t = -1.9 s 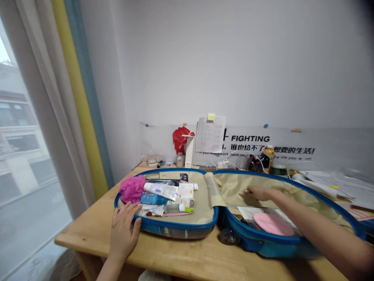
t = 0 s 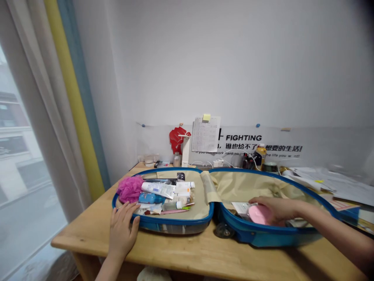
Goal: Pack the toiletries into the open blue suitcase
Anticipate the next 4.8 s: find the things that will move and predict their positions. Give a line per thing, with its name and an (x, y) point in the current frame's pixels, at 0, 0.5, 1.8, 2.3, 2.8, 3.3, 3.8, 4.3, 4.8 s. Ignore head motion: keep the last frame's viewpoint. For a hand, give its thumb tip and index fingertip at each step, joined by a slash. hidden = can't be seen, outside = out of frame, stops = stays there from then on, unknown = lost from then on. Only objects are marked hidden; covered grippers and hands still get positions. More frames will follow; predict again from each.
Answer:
pink sponge in clear wrapper: (260, 215) (210, 179) (183, 189) stops
long white box: (244, 209) (244, 209) (244, 209) (253, 209) (246, 190) (166, 168) (153, 175) stops
right hand: (269, 220)/(253, 207) (212, 170)/(210, 168) (198, 171)/(199, 171) (270, 213)/(251, 201) (264, 190)/(248, 181) (174, 170)/(174, 164) (157, 177)/(158, 172) (228, 181)/(226, 178) (276, 235)/(261, 226)

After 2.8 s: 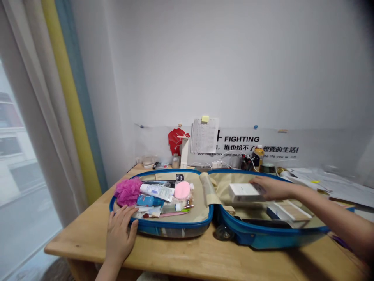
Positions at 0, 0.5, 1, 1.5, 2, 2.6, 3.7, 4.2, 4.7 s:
long white box: (245, 192) (164, 170) (151, 177) stops
black cylindrical bottle: (266, 223) (266, 223) (266, 223) (266, 223) (266, 222) (211, 185) (158, 210) stops
pack of cotton swabs: (293, 212) (293, 212) (293, 212) (293, 212) (293, 212) (293, 212) (293, 212) (285, 207) (249, 200)
left hand: (136, 219)/(138, 209) (136, 219)/(137, 209) (136, 219)/(137, 209) (135, 219)/(137, 210) (135, 219)/(136, 210) (135, 218)/(132, 202) stops
right hand: (262, 191)/(246, 182) (173, 172)/(173, 166) (156, 179)/(157, 173) (227, 183)/(225, 179) (275, 237)/(260, 228) (210, 189)/(203, 179) (242, 184)/(244, 183) (276, 213)/(279, 210) unknown

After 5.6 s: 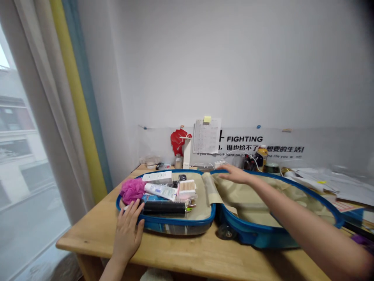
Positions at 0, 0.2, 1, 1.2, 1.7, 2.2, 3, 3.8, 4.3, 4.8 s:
blue suitcase: (216, 205) (216, 205) (216, 205) (216, 205) (216, 205) (216, 205) (214, 205) (172, 202) stops
blue and white box: (288, 216) (288, 216) (266, 189) (223, 176) (176, 189) (176, 188) (176, 188) (176, 188) (140, 186) (184, 193)
right hand: (218, 176)/(215, 172) (260, 191)/(264, 192) (262, 187)/(258, 178) (225, 184)/(217, 162) (181, 199)/(171, 177) (203, 184)/(199, 173) (263, 233)/(260, 229) (208, 223)/(205, 223) (263, 214)/(252, 204) (270, 218)/(258, 207)

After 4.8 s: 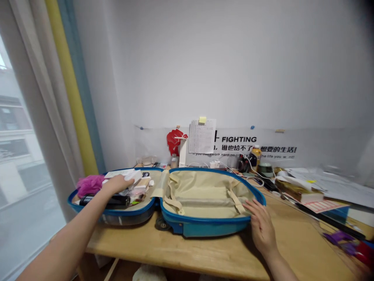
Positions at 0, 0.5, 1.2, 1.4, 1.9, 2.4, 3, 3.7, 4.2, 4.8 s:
pack of cotton swabs: (143, 183) (143, 183) (143, 183) (143, 183) (143, 183) (143, 181) (211, 183) (234, 204) stops
blue and white box: (168, 190) (216, 198) (231, 208) (234, 208) (226, 209) stops

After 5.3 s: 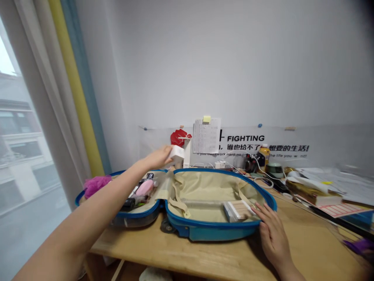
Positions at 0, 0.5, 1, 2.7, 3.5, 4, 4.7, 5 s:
long white box: (174, 156) (213, 201) (210, 209) (207, 210) stops
black cylindrical bottle: (126, 204) (126, 204) (126, 204) (133, 184) (213, 215) (203, 220) (207, 219) (207, 219)
left hand: (172, 159)/(175, 148) (217, 204)/(219, 187) (214, 213)/(216, 197) (146, 183)/(148, 174) (214, 225)/(216, 208) (209, 223)/(213, 215) (117, 186)/(123, 184) (114, 187)/(122, 184)

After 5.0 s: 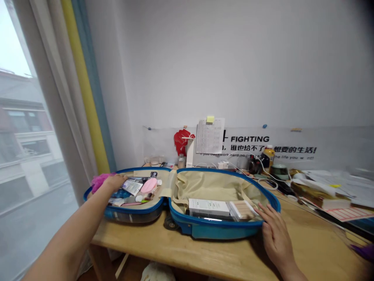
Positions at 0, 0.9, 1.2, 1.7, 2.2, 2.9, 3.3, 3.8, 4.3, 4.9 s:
white tube with blue logo: (130, 186) (222, 187) (225, 193) (227, 196) stops
small clear bottle: hidden (129, 182) (129, 182) (129, 182) (129, 182) (137, 181) (140, 176) (197, 183) (196, 195) (200, 195)
left hand: (119, 184)/(126, 182) (213, 186)/(211, 179) (216, 196)/(215, 185) (216, 202)/(220, 189) (157, 170)/(161, 165) (131, 183)/(135, 179) (137, 176)/(142, 172) (194, 186)/(197, 180) (192, 200)/(195, 196) (146, 174)/(150, 174)

